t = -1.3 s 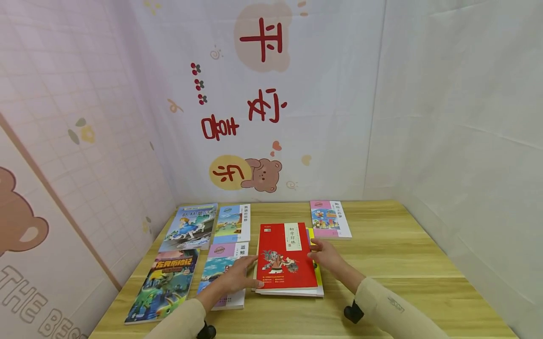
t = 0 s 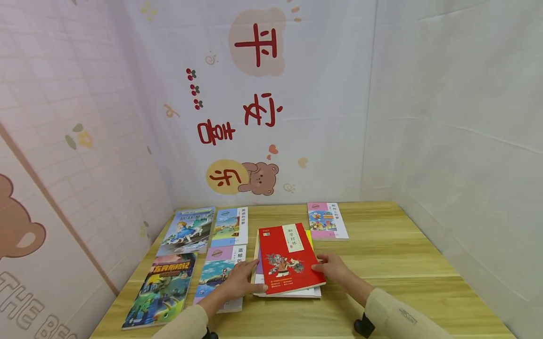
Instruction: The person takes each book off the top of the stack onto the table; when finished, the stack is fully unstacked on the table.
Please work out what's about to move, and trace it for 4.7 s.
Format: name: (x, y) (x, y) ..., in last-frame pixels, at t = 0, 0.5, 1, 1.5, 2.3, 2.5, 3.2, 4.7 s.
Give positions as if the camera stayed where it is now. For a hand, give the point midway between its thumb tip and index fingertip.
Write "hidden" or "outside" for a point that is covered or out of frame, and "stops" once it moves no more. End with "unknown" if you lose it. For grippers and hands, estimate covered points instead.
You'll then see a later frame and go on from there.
red book: (289, 258) (289, 257) (291, 253) (293, 248) (314, 232) (323, 227) (358, 224) (369, 224)
right hand: (315, 264) (313, 265) (317, 261) (319, 255) (338, 242) (347, 239) (382, 234) (375, 228)

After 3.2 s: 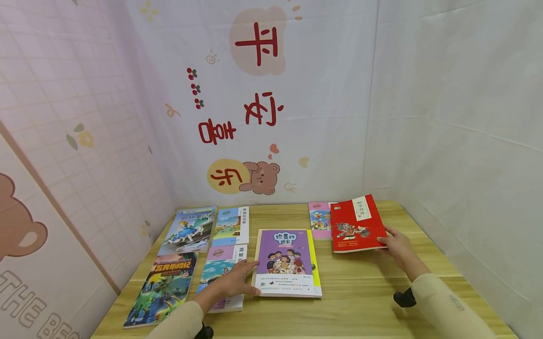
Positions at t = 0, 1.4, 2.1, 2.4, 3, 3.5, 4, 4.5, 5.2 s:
red book: (359, 223) (371, 223) stops
right hand: (384, 234) (376, 227) (321, 253) (315, 260) (315, 266) (320, 267) stops

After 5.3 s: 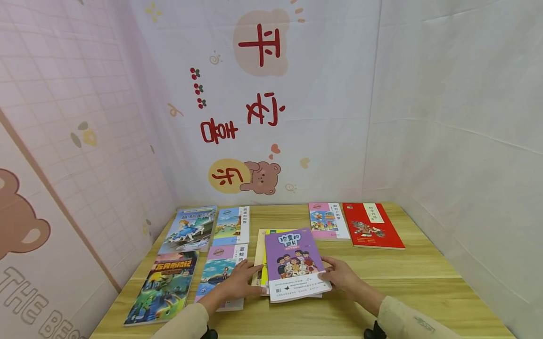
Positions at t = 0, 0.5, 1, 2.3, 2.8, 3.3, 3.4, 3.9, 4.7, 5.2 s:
purple book with white band: (296, 265) (303, 267) (318, 268) (352, 280) stops
yellow book: (266, 266) (266, 266) (266, 266) (266, 266) (266, 266) (266, 266) (266, 266) (266, 266) (283, 260) (285, 257)
right hand: (321, 270) (328, 272) (346, 274) (380, 287) (351, 271) (323, 268) (321, 267) (317, 265) (316, 263) (310, 261)

